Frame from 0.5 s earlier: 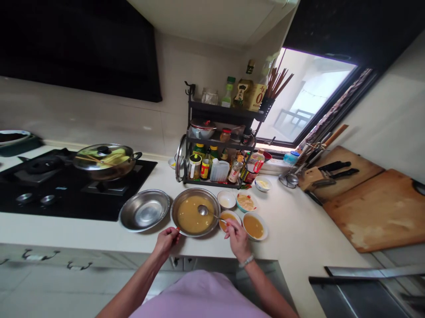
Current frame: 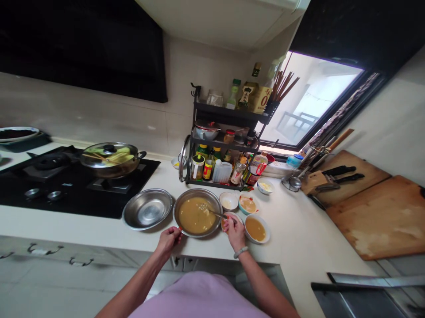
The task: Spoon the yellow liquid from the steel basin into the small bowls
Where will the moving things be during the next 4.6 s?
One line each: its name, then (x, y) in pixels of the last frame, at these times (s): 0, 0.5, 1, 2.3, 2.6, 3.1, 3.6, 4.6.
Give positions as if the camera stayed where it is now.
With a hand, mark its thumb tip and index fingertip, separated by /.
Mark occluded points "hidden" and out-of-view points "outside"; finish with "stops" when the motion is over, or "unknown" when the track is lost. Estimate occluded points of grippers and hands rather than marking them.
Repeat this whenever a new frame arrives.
long-handled metal spoon: (218, 214) (225, 217) (226, 220) (268, 207) (232, 213) (220, 212) (225, 218) (243, 212)
right hand: (229, 217)/(226, 215) (242, 218)/(241, 218) (243, 220)/(241, 221) (277, 219)/(272, 214) (249, 226)/(242, 221) (230, 217)/(225, 214) (241, 219)/(240, 218) (265, 218)/(264, 218)

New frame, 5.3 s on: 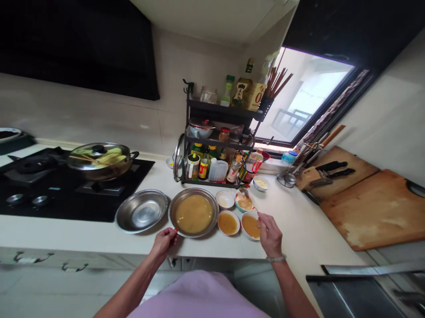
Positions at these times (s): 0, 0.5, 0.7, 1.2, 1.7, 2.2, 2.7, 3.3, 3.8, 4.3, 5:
long-handled metal spoon: (252, 203) (206, 216) (213, 212) (216, 219) (220, 215) (232, 206) (212, 210) (209, 215) (224, 207) (230, 202) (207, 208)
right hand: (261, 221)/(255, 215) (219, 225)/(213, 222) (224, 221)/(220, 218) (233, 223)/(233, 224) (239, 224)/(240, 224) (247, 211)/(247, 212) (221, 224)/(219, 219) (224, 219)/(226, 220) (242, 212)/(242, 214) (237, 213)/(238, 209) (216, 217)/(213, 214)

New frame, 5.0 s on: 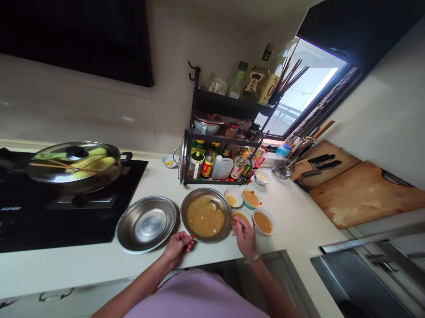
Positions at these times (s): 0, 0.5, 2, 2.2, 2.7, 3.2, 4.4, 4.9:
long-handled metal spoon: (225, 212) (232, 220) (228, 214) (227, 222) (233, 219) (249, 206) (230, 215) (237, 215)
right hand: (237, 222)/(232, 218) (252, 222)/(249, 222) (240, 226)/(237, 222) (244, 225)/(241, 223) (256, 222)/(253, 223) (271, 211)/(268, 212) (249, 219)/(247, 219) (258, 221)/(256, 220)

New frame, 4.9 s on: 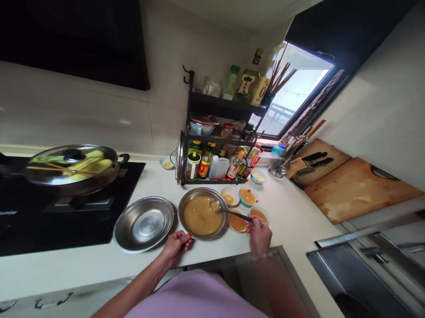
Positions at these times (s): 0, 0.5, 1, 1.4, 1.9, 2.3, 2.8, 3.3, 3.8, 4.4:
long-handled metal spoon: (233, 213) (248, 203) (221, 214) (224, 212) (231, 218) (232, 217) (248, 204) (232, 209) (224, 220) (230, 215)
right hand: (253, 217)/(252, 216) (263, 208)/(260, 207) (238, 225)/(234, 220) (234, 222)/(230, 218) (248, 220)/(246, 220) (252, 219)/(250, 219) (264, 207)/(263, 207) (247, 220)/(242, 215) (242, 220)/(240, 221) (252, 218)/(251, 219)

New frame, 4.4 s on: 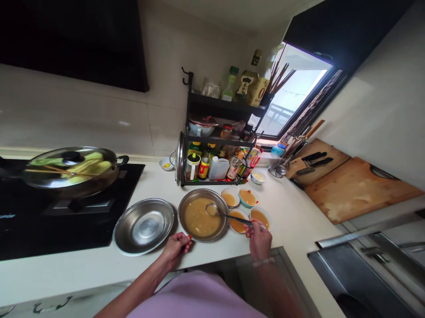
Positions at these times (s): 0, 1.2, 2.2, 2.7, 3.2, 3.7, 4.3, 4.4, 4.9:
long-handled metal spoon: (230, 216) (230, 213) (233, 215) (249, 205) (227, 212) (226, 215) (231, 215) (232, 214) (249, 204)
right hand: (252, 219)/(251, 220) (246, 221)/(242, 218) (255, 218)/(253, 219) (263, 209)/(261, 208) (241, 222)/(236, 217) (240, 218)/(237, 216) (252, 218)/(250, 218) (253, 217)/(251, 218) (265, 209)/(263, 209)

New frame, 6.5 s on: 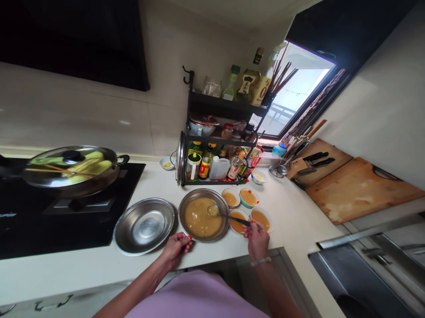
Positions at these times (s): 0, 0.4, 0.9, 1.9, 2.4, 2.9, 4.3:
long-handled metal spoon: (232, 217) (240, 208) (246, 202) (230, 220) (232, 219) (249, 205) (230, 223)
right hand: (251, 221)/(250, 221) (260, 214)/(259, 214) (257, 211)/(253, 207) (248, 222)/(246, 222) (252, 222)/(250, 222) (270, 211)/(268, 212) (249, 224)/(248, 225)

